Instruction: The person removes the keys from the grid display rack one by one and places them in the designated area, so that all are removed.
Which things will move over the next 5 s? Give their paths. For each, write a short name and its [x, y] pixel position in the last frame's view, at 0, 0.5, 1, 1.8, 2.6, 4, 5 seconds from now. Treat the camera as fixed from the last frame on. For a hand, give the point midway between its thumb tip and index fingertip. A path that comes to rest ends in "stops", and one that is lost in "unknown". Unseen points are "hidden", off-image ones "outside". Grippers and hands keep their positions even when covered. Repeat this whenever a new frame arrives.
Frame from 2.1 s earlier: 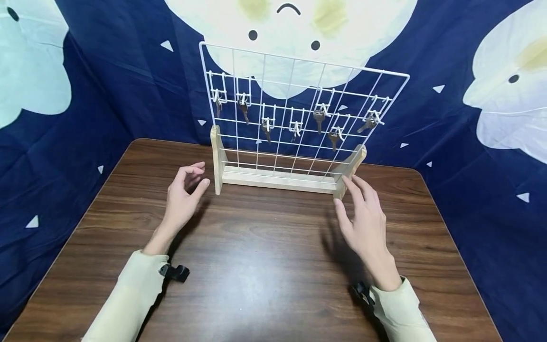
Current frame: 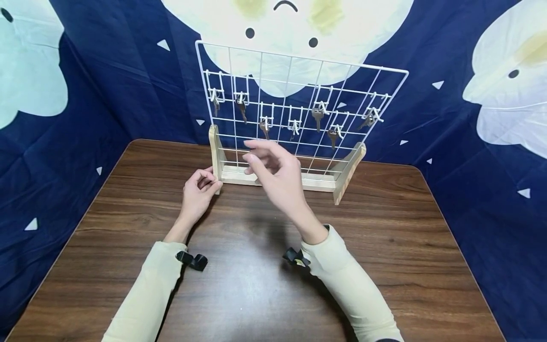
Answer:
silver key with ring: [215, 104] [215, 104] [215, 104] [215, 104] [213, 108] [211, 113] [214, 143]
right hand: [238, 150] [220, 138] [213, 127] [206, 115] [202, 116] [202, 110] [207, 138]

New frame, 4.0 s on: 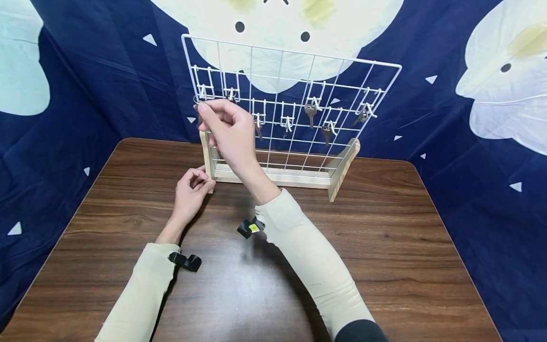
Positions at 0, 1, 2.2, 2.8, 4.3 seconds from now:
silver key with ring: [200, 110] [204, 141] [221, 188] [221, 193] [220, 212]
right hand: [191, 108] [197, 136] [212, 178] [214, 184] [213, 203]

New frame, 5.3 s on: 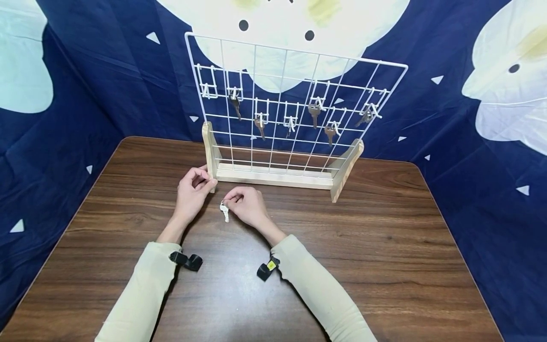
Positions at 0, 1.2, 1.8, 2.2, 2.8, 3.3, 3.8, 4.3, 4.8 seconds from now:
right hand: [216, 202] [219, 202] [219, 201] [219, 201] [219, 192] [219, 184] [220, 177] [221, 173] [222, 172]

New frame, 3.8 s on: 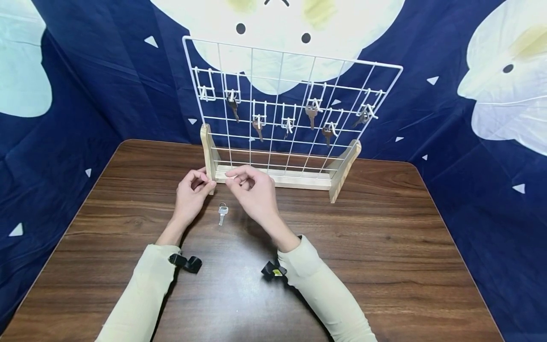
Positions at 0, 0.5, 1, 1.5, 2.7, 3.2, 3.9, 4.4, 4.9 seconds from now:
right hand: [219, 178] [220, 175] [221, 173] [225, 165] [230, 134] [224, 124] [217, 120] [213, 116] [211, 115]

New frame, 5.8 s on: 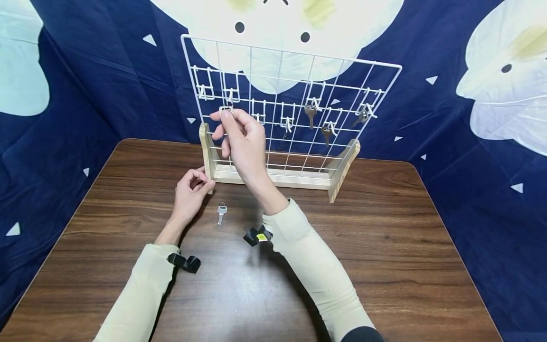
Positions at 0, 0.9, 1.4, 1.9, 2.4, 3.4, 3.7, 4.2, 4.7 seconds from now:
silver key with ring: [227, 113] [229, 115] [225, 135] [232, 155] [235, 170] [241, 186] [241, 188] [239, 195] [238, 203]
right hand: [210, 114] [213, 115] [209, 131] [216, 147] [222, 162] [230, 174] [231, 178] [231, 186] [230, 196]

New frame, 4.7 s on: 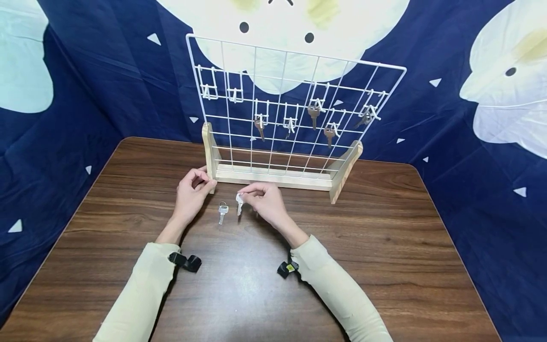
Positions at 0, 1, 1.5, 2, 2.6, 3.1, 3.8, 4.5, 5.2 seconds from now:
silver key with ring: [239, 202] [237, 213] stops
right hand: [232, 196] [229, 207] [230, 207] [232, 208] [232, 207] [233, 206] [235, 202] [232, 193] [245, 172]

